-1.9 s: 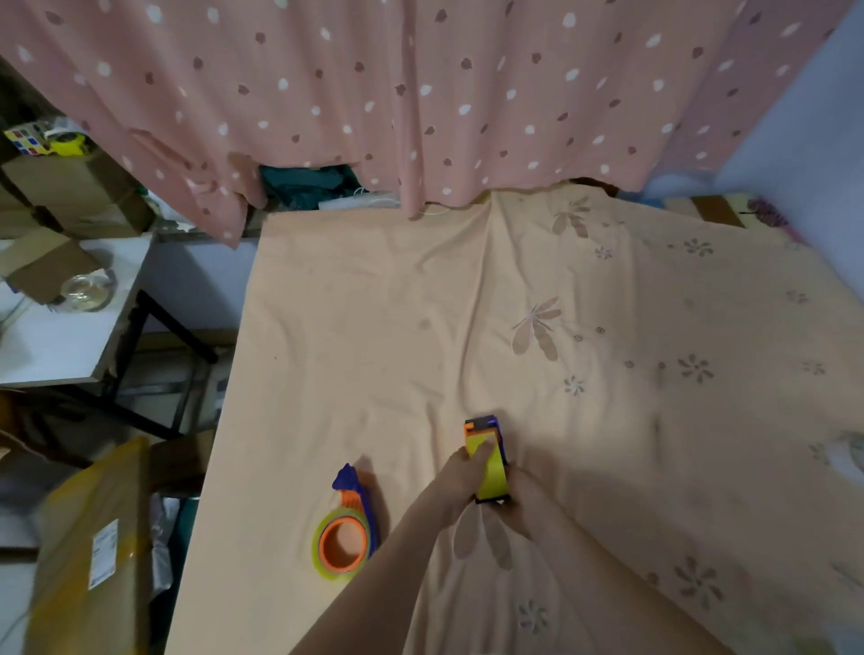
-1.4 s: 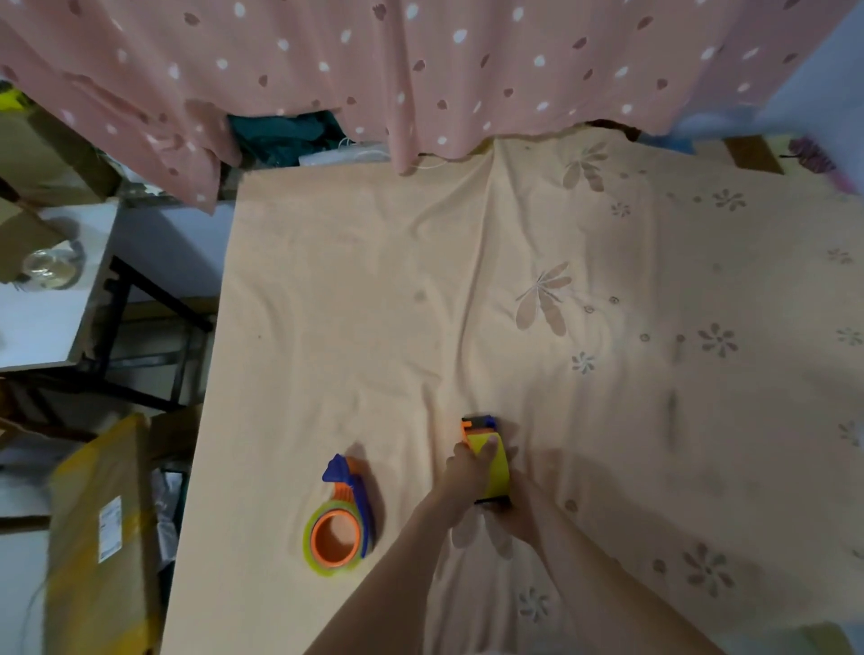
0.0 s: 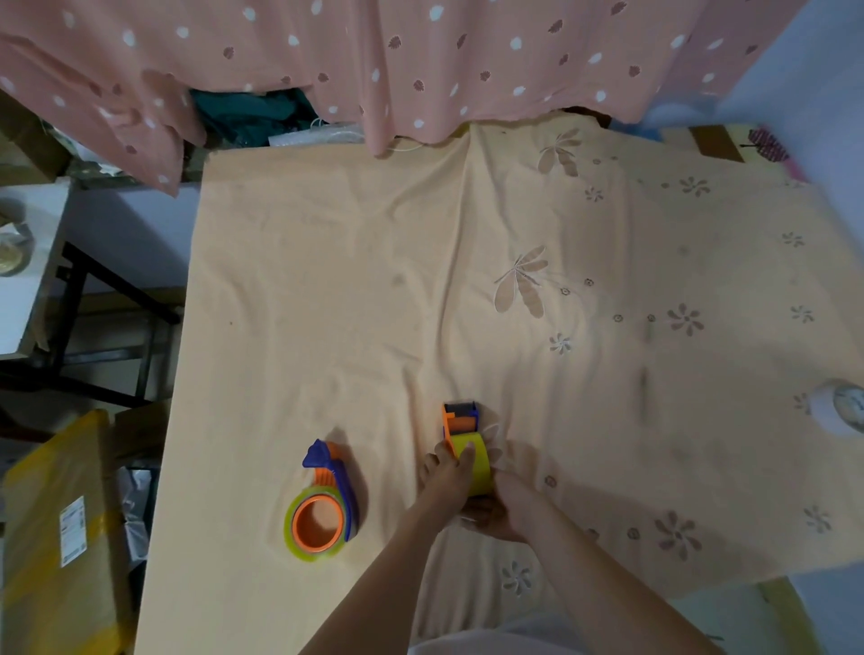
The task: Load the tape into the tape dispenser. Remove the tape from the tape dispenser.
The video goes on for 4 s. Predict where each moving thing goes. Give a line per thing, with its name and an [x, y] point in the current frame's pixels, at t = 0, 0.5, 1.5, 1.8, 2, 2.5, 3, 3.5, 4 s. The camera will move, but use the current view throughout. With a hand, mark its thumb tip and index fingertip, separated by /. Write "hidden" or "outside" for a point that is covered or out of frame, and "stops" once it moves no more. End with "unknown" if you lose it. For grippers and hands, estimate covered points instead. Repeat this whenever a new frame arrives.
orange and blue tape dispenser with yellow tape: [467, 450] [463, 456] [419, 520] [443, 541] stops
orange and blue tape dispenser with yellow tape: [321, 505] [321, 505] [321, 505] [323, 506] [321, 506] [378, 443] [390, 434] [402, 442] [413, 450]
left hand: [469, 446]/[448, 444] [468, 448]/[462, 448] [312, 494]/[278, 485] [299, 537]/[290, 528] [299, 540]/[292, 538] [378, 470]/[347, 459] [412, 474]/[392, 410] [429, 504]/[399, 406] [440, 492]/[412, 414]
right hand: [470, 463]/[450, 479] [481, 437]/[469, 455] [440, 437]/[443, 424] [380, 485]/[374, 489] [357, 502]/[357, 502] [384, 465]/[389, 451] [438, 417]/[422, 408] [398, 440]/[390, 431] [408, 450]/[402, 452]

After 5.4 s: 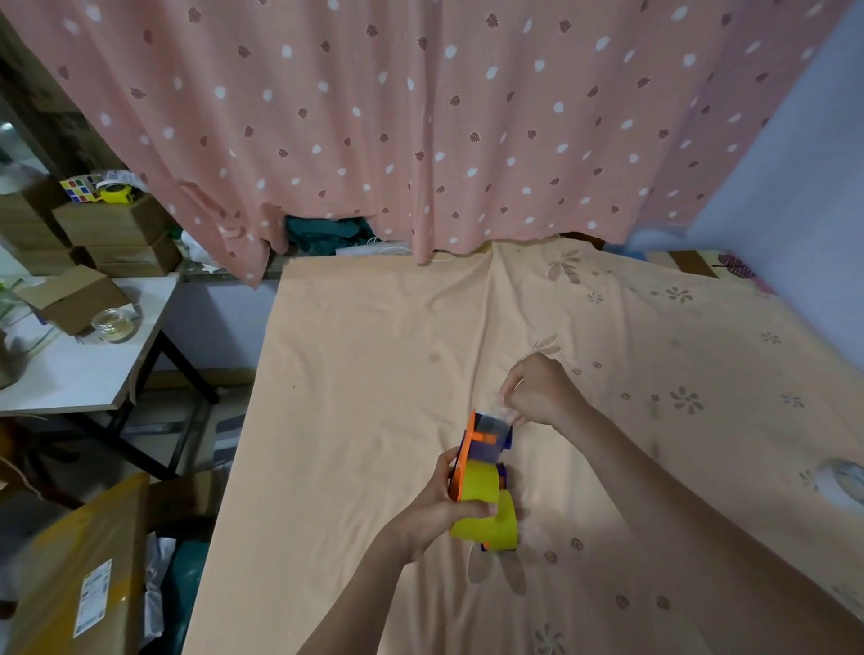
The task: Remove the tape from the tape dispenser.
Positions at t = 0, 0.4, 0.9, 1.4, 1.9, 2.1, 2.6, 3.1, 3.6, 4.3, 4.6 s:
orange and blue tape dispenser with yellow tape: [479, 477] [477, 476] [481, 482] [485, 495] [481, 496] [477, 490] [479, 499] [475, 509] [465, 502] [469, 505] [455, 508]
left hand: [498, 513]/[474, 451] [492, 503]/[475, 455] [499, 496]/[483, 461] [496, 502]/[497, 476] [494, 501]/[498, 481] [491, 491]/[493, 470] [492, 495]/[497, 486] [476, 505]/[489, 499] [475, 513]/[483, 481] [473, 529]/[482, 484] [443, 520]/[463, 502]
right hand: [520, 395]/[506, 403] [479, 392]/[484, 395] [479, 396]/[484, 397] [476, 397]/[481, 398] [470, 400]/[473, 403] [469, 396]/[466, 403] [467, 402]/[467, 407] [466, 399]/[466, 402] [492, 411]/[496, 410] [508, 410]/[510, 406] [507, 413]/[499, 411]

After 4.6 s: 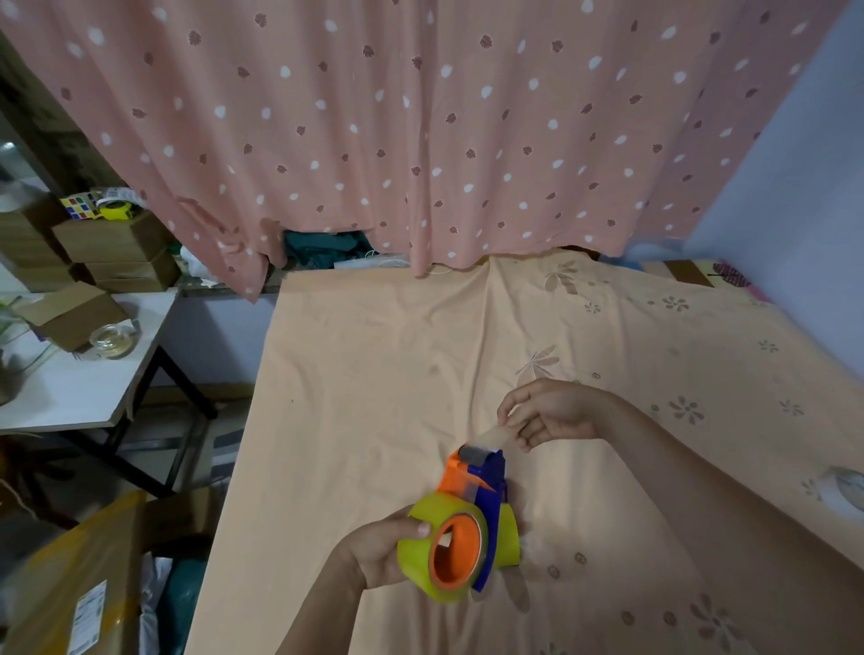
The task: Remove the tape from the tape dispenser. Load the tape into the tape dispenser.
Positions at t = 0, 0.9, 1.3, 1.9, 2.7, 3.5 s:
orange and blue tape dispenser with yellow tape: [456, 527] [435, 483] [415, 515] [403, 521] [413, 525] [410, 535]
left hand: [444, 540]/[464, 520] [410, 465]/[455, 479] [395, 485]/[439, 503] [398, 492]/[417, 511] [427, 503]/[421, 527] [412, 515]/[409, 535]
right hand: [507, 428]/[499, 427] [474, 431]/[466, 433] [446, 496]/[439, 486] [418, 506]/[406, 506] [450, 505]/[437, 497] [420, 506]/[427, 518]

